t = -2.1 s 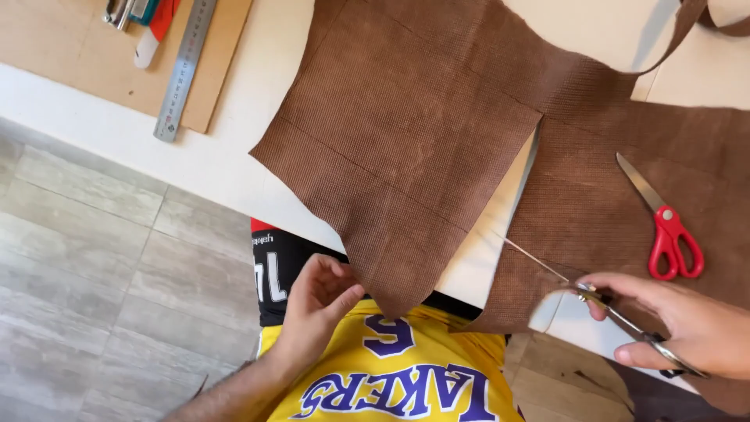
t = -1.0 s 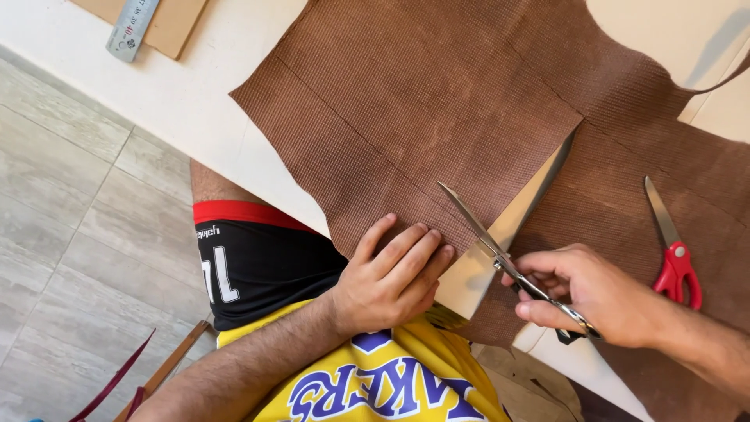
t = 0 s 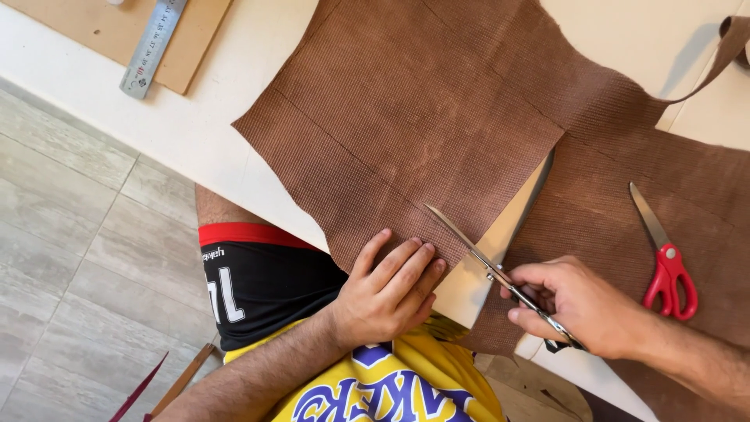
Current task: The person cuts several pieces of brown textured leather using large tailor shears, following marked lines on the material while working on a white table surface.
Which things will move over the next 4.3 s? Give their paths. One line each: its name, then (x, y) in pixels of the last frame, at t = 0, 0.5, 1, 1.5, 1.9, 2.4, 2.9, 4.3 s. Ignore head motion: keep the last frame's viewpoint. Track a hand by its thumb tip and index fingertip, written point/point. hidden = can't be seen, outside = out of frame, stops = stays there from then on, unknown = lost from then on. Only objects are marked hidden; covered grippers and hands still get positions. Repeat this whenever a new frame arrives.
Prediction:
large metal tailor shears: (497, 274) (502, 279) (503, 280) (493, 267) (485, 259) (481, 259) stops
right hand: (507, 314)/(510, 308) (515, 317)/(522, 315) (520, 317)/(530, 321) (509, 308)/(502, 301) (495, 302)/(506, 300) stops

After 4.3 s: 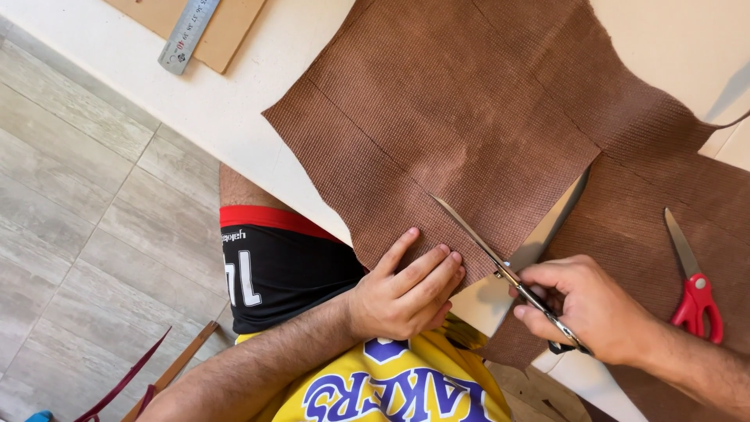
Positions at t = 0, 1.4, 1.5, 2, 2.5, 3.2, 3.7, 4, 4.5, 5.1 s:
large metal tailor shears: (505, 271) (498, 262) (500, 265) (481, 242) (482, 248) (470, 231) (465, 230) (466, 232) (463, 227) (458, 227)
left hand: (452, 300)/(462, 271) (447, 304)/(462, 274) (446, 302)/(463, 274) (448, 320)/(461, 278) (445, 314)/(460, 274) (391, 227)/(349, 156) stops
right hand: (516, 310)/(533, 314) (505, 296)/(538, 302) (500, 298)/(523, 303) (485, 282)/(494, 286) (492, 286)/(514, 290) (482, 270)/(498, 275) (477, 268)/(493, 273) (480, 269)/(498, 273) (474, 271)/(491, 274) (471, 267)/(496, 271)

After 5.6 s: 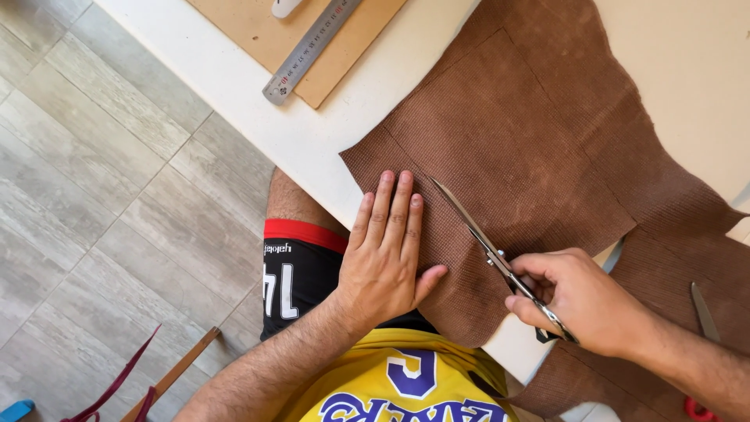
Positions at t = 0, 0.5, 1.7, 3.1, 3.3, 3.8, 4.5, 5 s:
large metal tailor shears: (497, 259) (498, 261) (487, 247) (467, 221) (467, 220) (466, 219) (452, 202) (450, 197)
right hand: (504, 300)/(525, 306) (513, 300)/(533, 304) (497, 285)/(512, 295) (473, 259)/(488, 266) (471, 256)/(489, 264) (471, 257)/(480, 261) (457, 241)/(480, 249) (458, 240)/(458, 238)

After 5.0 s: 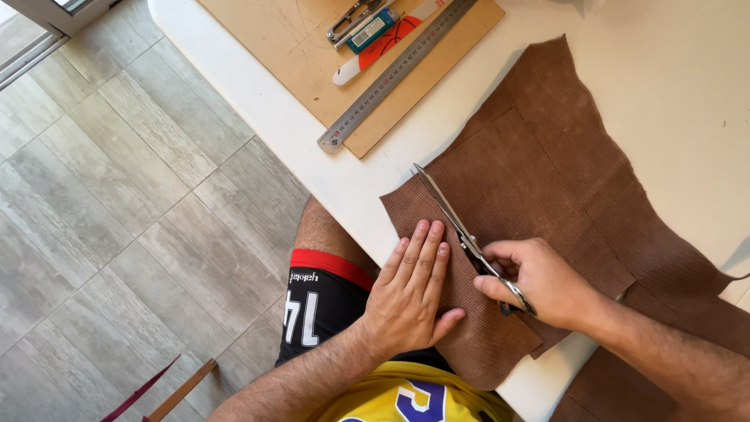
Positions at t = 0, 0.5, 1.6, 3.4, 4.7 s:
large metal tailor shears: (469, 243) (461, 232) (508, 202) outside (476, 357)
large brown textured leather sheet: (560, 220) (560, 220) (560, 220) (684, 306) (677, 313)
left hand: (467, 314)/(448, 242) (467, 317)/(449, 247) (475, 338)/(454, 251) outside (505, 284)/(539, 223)
right hand: (476, 282)/(475, 280) (469, 266)/(488, 274) (504, 242)/(499, 224) outside (452, 392)/(445, 369)

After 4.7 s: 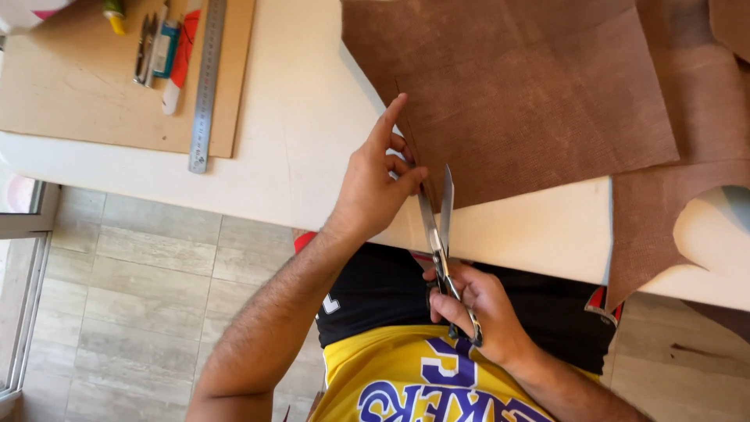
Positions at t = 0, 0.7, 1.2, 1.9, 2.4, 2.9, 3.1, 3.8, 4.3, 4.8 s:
large metal tailor shears: (439, 252) (437, 249) (438, 247) (435, 255) (434, 258) (434, 260) (435, 260) (433, 248) (431, 249) (437, 236)
large brown textured leather sheet: (551, 82) (551, 88) (544, 82) (540, 86) (540, 81) (537, 84) (538, 84) (530, 89) (529, 87) (536, 84)
left hand: (420, 173)/(404, 98) (423, 175)/(420, 124) (420, 176)/(417, 122) (416, 169)/(415, 124) (414, 193)/(408, 170) (416, 198)/(414, 210) (416, 201)/(414, 207) (416, 208)/(413, 213) (414, 210)/(412, 215) (410, 213)/(406, 217)
right hand: (432, 295)/(422, 280) (430, 285)/(422, 274) (430, 283)/(423, 276) (427, 290)/(424, 288) (426, 294)/(425, 295) (425, 297)/(424, 295) (429, 296)/(422, 291) (428, 281)/(423, 282) (426, 285)/(423, 288) (433, 274)/(426, 272)

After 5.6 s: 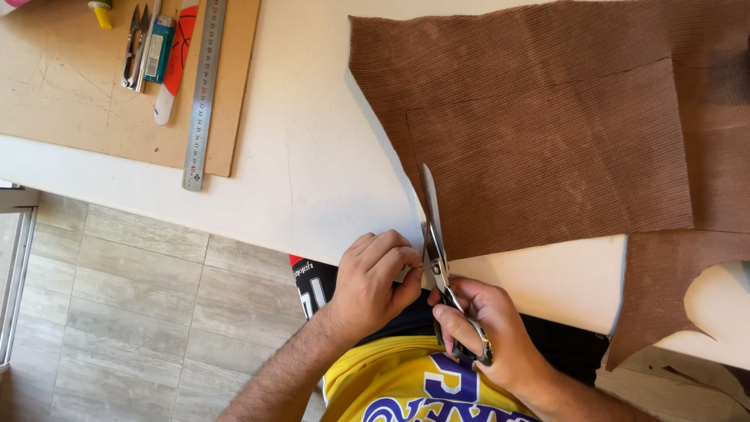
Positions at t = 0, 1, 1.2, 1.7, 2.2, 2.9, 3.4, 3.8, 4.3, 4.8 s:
large metal tailor shears: (438, 268) (442, 251) (441, 253) (442, 245) (442, 238) (440, 239) (440, 233) (436, 227) (433, 233) (430, 220)
left hand: (418, 260)/(413, 265) (415, 263)/(411, 266) (416, 263)/(413, 267) (419, 171)/(396, 199) (419, 179)/(396, 203) (419, 183)/(396, 205) (416, 168)/(396, 196) (414, 170)/(397, 197) (413, 161)/(389, 194) (406, 157)/(391, 191)
right hand: (434, 307)/(431, 311) (436, 287)/(442, 307) (435, 292)/(437, 301) (433, 298)/(431, 298) (436, 276)/(431, 280) (433, 279)/(431, 281) (430, 273)/(428, 274) (429, 264)/(426, 269) (426, 274)/(425, 276) (420, 260)/(418, 261)

